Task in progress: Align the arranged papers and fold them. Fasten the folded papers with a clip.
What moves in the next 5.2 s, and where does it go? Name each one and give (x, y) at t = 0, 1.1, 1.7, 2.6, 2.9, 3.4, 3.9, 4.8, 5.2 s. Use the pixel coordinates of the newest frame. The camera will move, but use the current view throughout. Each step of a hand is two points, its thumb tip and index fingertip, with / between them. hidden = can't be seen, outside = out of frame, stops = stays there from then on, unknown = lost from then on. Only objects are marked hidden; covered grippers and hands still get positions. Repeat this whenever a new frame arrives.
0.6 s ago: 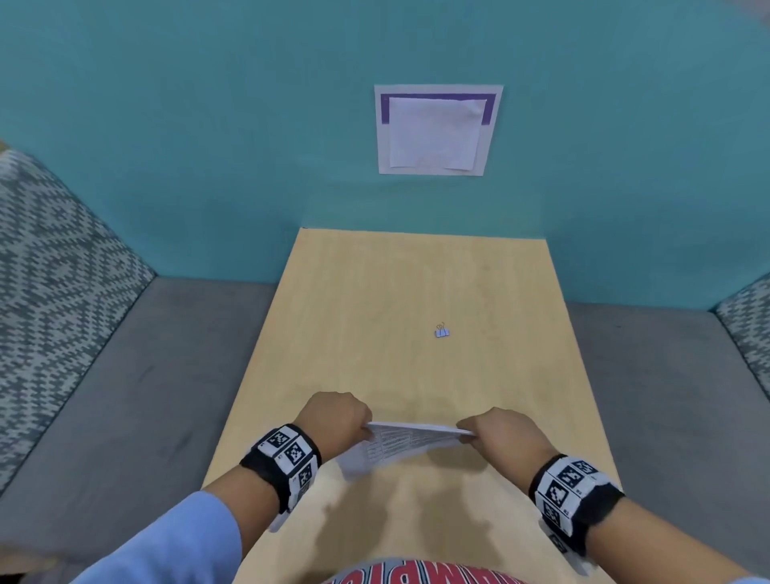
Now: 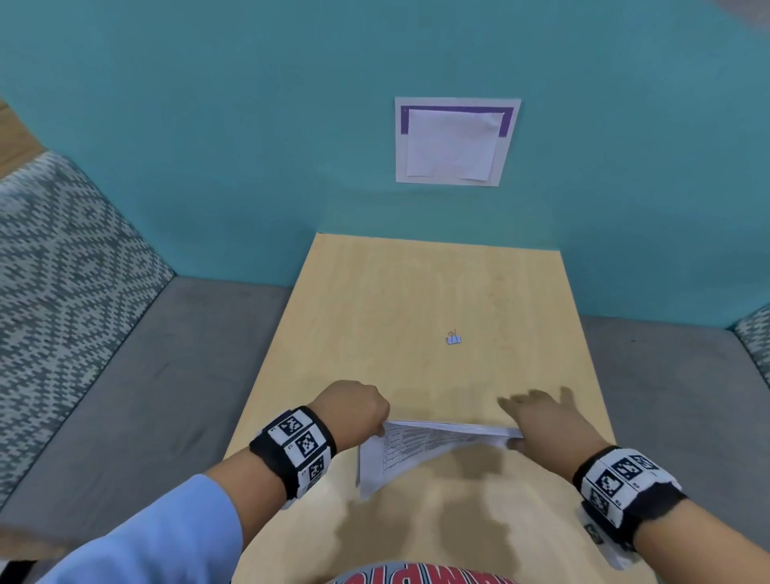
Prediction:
stack of printed white papers: (431, 444) (450, 386) (455, 354) (456, 379) (456, 391) (455, 390) (393, 411) (369, 374) (404, 407)
small light blue binder clip: (454, 338) (454, 338) (454, 338) (454, 338) (454, 338) (454, 338) (468, 353) (495, 380) (519, 427)
left hand: (379, 425)/(362, 420) (410, 357)/(409, 324) (421, 328)/(417, 327) (433, 342)/(427, 355) (435, 370)/(431, 373) (434, 371)/(430, 367) (367, 353)/(359, 371) (353, 337)/(328, 356) (396, 359)/(369, 376)
right hand: (509, 436)/(506, 413) (496, 355)/(484, 347) (493, 342)/(494, 332) (483, 373)/(479, 370) (478, 390)/(478, 386) (479, 387)/(478, 378) (457, 330)/(448, 352) (498, 383)/(505, 386) (524, 422)/(527, 432)

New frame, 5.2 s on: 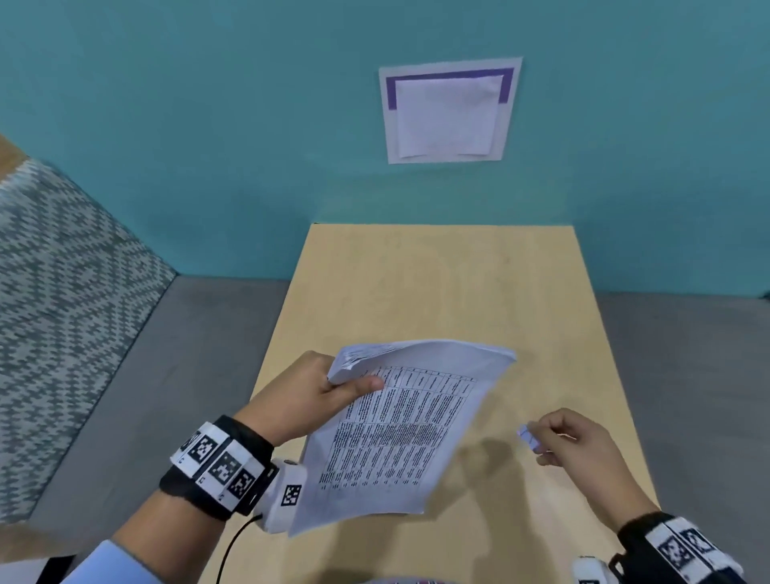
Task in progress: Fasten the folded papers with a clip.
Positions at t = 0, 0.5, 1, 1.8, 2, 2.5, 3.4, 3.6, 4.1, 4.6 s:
stack of printed white papers: (395, 429) (379, 449) (376, 455) (383, 460) (389, 450) (389, 462) (453, 438) (451, 458) (445, 485) (464, 457)
small light blue binder clip: (528, 437) (518, 429) (481, 391) (473, 399) (489, 397) (472, 402) (440, 394) (446, 400) (434, 414) (500, 348)
left hand: (382, 378)/(357, 392) (376, 401)/(346, 409) (380, 407)/(321, 424) (370, 410)/(347, 425) (378, 407)/(363, 409) (378, 420)/(374, 411) (429, 396)/(442, 379) (444, 407)/(445, 389) (449, 428)/(430, 407) (400, 425)/(417, 410)
right hand: (534, 429)/(538, 440) (538, 450)/(531, 418) (495, 408)/(491, 377) (489, 410)/(486, 406) (504, 406)/(502, 404) (484, 411)/(476, 396) (463, 406)/(460, 399) (465, 410)/(462, 405) (450, 420)/(450, 416) (540, 363)/(534, 338)

